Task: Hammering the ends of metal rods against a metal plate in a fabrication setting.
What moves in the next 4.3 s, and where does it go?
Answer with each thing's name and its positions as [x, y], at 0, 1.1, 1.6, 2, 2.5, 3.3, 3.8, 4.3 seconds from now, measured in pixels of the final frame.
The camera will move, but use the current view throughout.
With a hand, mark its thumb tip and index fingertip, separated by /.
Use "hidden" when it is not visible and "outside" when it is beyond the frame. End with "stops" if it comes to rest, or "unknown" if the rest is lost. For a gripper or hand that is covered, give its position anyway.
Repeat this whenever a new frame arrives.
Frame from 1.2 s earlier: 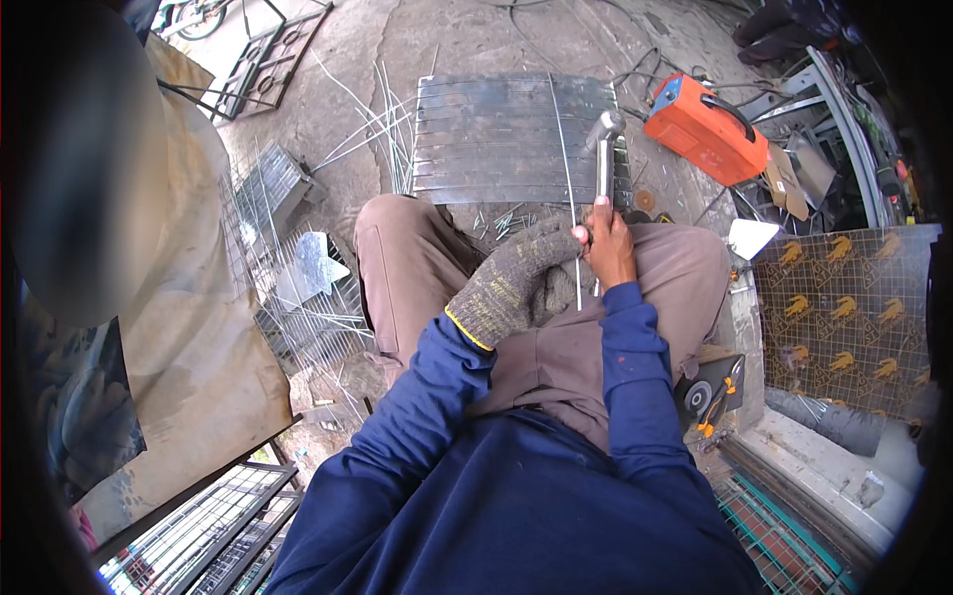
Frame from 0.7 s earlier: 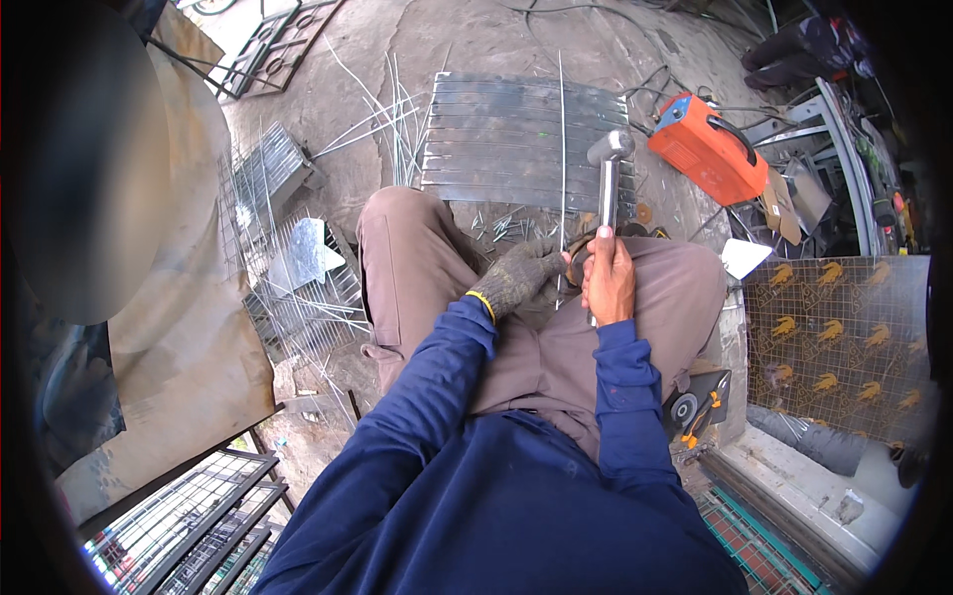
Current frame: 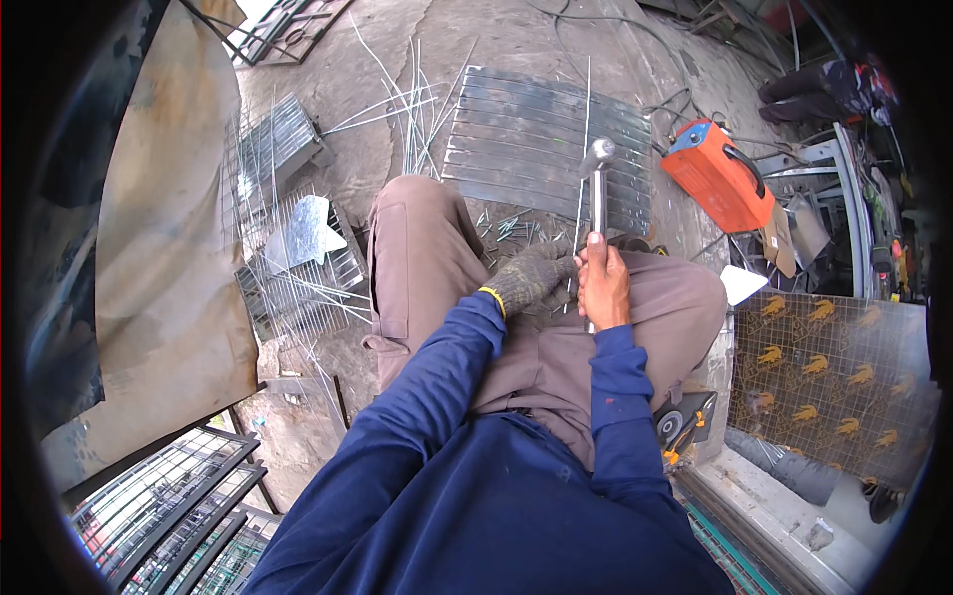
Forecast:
steel ball-peen hammer: [599, 211] [592, 201] [590, 180] [619, 199] [610, 141] [611, 190] [605, 199] [585, 186]
thin metal rod: [582, 181] [575, 185] [573, 185] [593, 186] [655, 161] [615, 195] [567, 177] [572, 176]
left hand: [574, 265]/[576, 267] [573, 268]/[572, 276] [567, 271]/[570, 277] [589, 217]/[606, 231] [635, 201]/[689, 177] [602, 215]/[624, 219] [562, 257]/[558, 259] [561, 254]/[554, 254]
right hand: [595, 235]/[581, 265] [592, 227]/[585, 255] [589, 200]/[578, 229] [620, 215]/[597, 241] [596, 224]/[578, 241] [592, 226]/[584, 247] [607, 217]/[586, 245] [585, 208]/[578, 237]

